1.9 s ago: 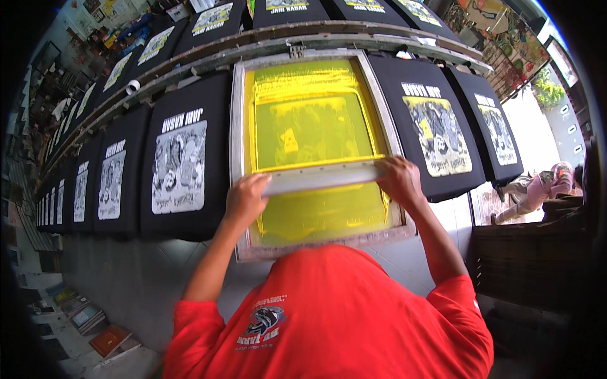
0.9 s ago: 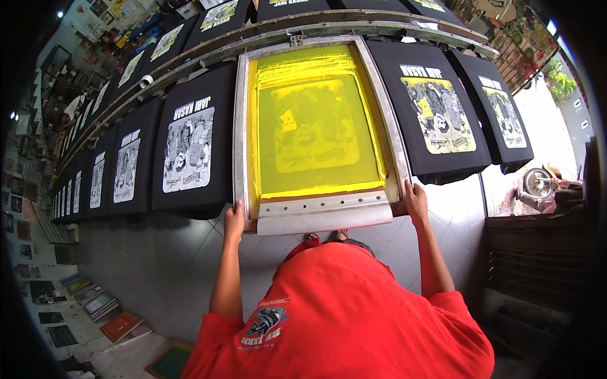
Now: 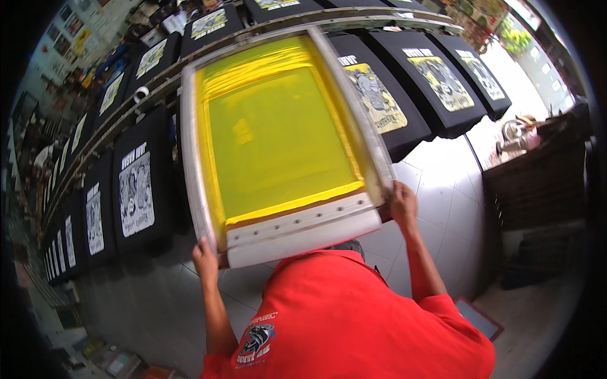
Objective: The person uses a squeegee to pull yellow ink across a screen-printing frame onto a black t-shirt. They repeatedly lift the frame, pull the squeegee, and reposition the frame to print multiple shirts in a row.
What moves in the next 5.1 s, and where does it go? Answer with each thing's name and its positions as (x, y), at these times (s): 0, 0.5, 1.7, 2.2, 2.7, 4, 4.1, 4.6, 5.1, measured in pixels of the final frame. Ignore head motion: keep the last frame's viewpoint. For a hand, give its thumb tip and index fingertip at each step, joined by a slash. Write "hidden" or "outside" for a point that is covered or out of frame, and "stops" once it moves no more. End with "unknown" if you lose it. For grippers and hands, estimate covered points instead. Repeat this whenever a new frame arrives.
metal-handled squeegee: (302, 231) (255, 242) (255, 222) (253, 223) (252, 230) hidden hidden hidden (192, 317)
yellow screen-printing frame: (277, 140) (228, 164) (237, 148) (236, 148) (233, 151) hidden hidden hidden (78, 268)
left hand: (203, 236)/(208, 240) (177, 256)/(182, 259) (180, 232)/(185, 241) (170, 248)/(185, 243) (206, 243)/(213, 240) outside/(200, 375) outside outside (165, 344)/(162, 331)
right hand: (397, 181)/(393, 186) (337, 190)/(339, 198) (337, 175)/(340, 185) (335, 168)/(338, 177) (302, 133)/(311, 143) outside outside unknown

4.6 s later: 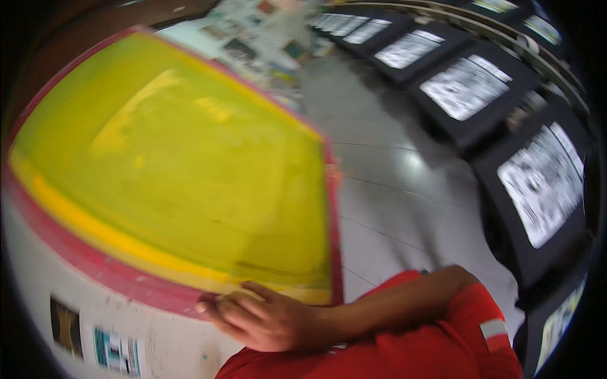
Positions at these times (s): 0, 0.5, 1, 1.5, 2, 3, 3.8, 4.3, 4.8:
metal-handled squeegee: hidden (374, 182) (441, 231) (464, 236) (480, 228) (477, 237) (473, 226) (470, 227) (466, 225)
yellow screen-printing frame: (190, 169) (368, 58) (516, 161) (532, 179) (540, 176) (539, 185) (544, 183) (542, 178) (541, 175)
left hand: (272, 197)/(284, 186) (335, 161)/(347, 154) (409, 184)/(421, 187) (437, 187)/(445, 193) (450, 182)/(456, 189) (451, 184)/(457, 201) (433, 139)/(431, 141) (430, 139)/(426, 142) (427, 137)/(424, 141)
right hand: (229, 320)/(203, 301) (453, 164)/(470, 148) (542, 267)/(538, 271) (547, 284)/(536, 293) (555, 282)/(545, 288) (514, 319)/(517, 323) (508, 305)/(516, 305) (505, 302)/(516, 304) (503, 302)/(516, 305)

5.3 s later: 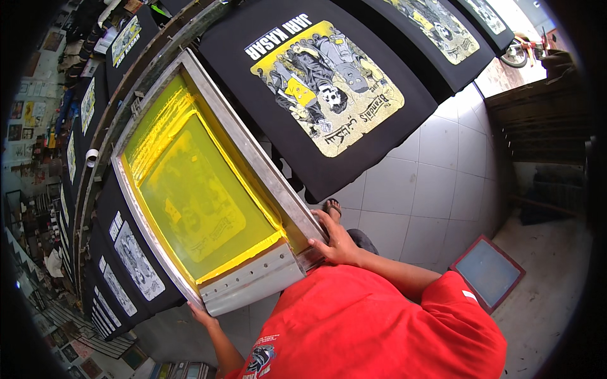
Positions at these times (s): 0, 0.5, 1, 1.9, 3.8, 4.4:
yellow screen-printing frame: (192, 186) (196, 185) (196, 187) (203, 199) (194, 188) (194, 188)
left hand: (186, 302)/(193, 297) (187, 300)/(194, 298) (189, 298)/(193, 294) (197, 289)/(202, 284) (338, 283)/(339, 283) (373, 219)/(369, 221)
right hand: (311, 241)/(315, 211) (311, 242)/(315, 209) (313, 232)/(316, 208) (346, 203)/(342, 195) (419, 155)/(419, 154) (424, 139)/(418, 135)

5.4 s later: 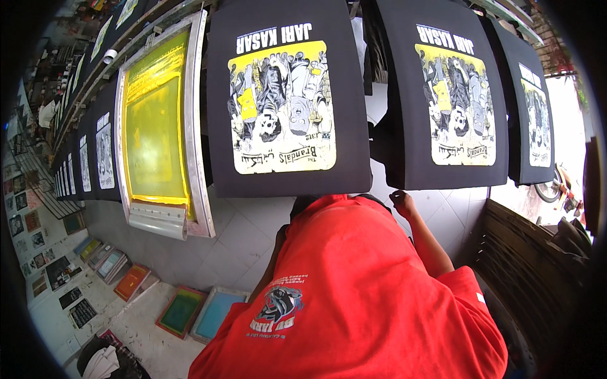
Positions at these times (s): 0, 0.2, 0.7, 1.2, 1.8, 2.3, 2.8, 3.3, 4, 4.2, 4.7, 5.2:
metal-handled squeegee: (156, 219) (156, 219) (156, 219) (156, 219) (156, 219) (156, 219) (156, 219) (156, 219) (168, 210) (164, 209) (162, 209) (158, 200)
left hand: (290, 224)/(289, 222) (289, 224)/(288, 222) (291, 223)/(290, 220) (289, 226)/(288, 223) (278, 240)/(278, 236) (239, 268)/(239, 263) (164, 248)/(165, 244) (130, 212)/(132, 207) (131, 200)/(134, 195) (135, 217)/(125, 207) (145, 223)/(138, 211) (138, 207)/(136, 197)
right hand: (389, 195)/(391, 195) (387, 194)/(390, 194) (387, 189)/(391, 188) (387, 186)/(391, 184) (372, 188)/(378, 184) (315, 213)/(317, 207) (242, 205)/(240, 204) (238, 209)/(234, 201) (237, 220)/(254, 211) (196, 234)/(190, 221) (188, 230)/(180, 215) (174, 211)/(173, 200)

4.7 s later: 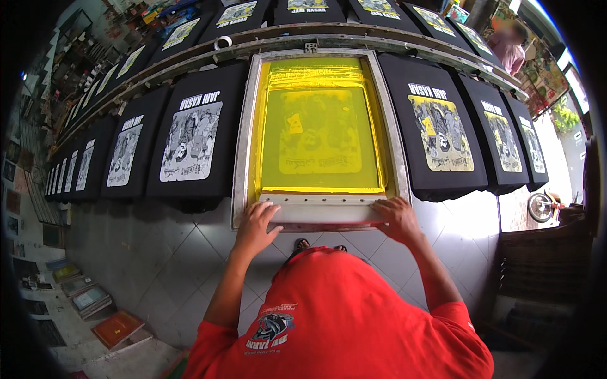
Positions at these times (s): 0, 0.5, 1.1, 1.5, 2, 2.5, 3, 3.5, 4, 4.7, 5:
metal-handled squeegee: (323, 208) (325, 194) (317, 77) (316, 87) (323, 200) (322, 164) (321, 184) (321, 105) (322, 135) (321, 182) (322, 137)
left hand: (279, 229)/(277, 207) (275, 203)/(278, 188) (275, 81)/(277, 73) (276, 91)/(276, 84) (268, 212)/(275, 196) (268, 174)/(272, 161) (268, 186)/(276, 175) (277, 112)/(283, 98) (265, 139)/(272, 127) (271, 188)/(277, 177) (270, 143)/(279, 130)
right hand: (375, 225)/(375, 205) (375, 197)/(377, 184) (361, 79)/(359, 71) (359, 88)/(359, 80) (380, 198)/(377, 189) (375, 162)/(373, 154) (378, 185)/(371, 172) (365, 104)/(361, 95) (377, 135)/(378, 130) (377, 185)/(374, 171) (374, 140)/(367, 124)

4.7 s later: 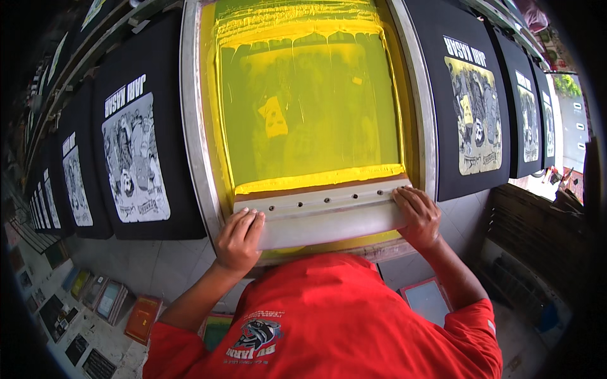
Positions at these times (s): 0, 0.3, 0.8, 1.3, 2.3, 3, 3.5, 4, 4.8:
metal-handled squeegee: (324, 211) (318, 132) (298, 8) (306, 47) (329, 222) (314, 115) (304, 29) (329, 256) (316, 108)
left hand: (255, 228)/(260, 213) (237, 155)/(247, 133) (224, 27)/(223, 17) (230, 68)/(228, 53) (247, 239)/(257, 219) (233, 139)/(243, 115) (226, 54)/(226, 40) (259, 269)/(268, 255) (236, 132)/(244, 109)
right hand: (400, 209)/(398, 192) (400, 136)/(392, 113) (372, 15)/outside (381, 51)/(380, 37) (406, 214)/(404, 206) (394, 120)/(388, 100) (387, 35)/(384, 21) (404, 249)/(400, 239) (394, 108)/(390, 91)

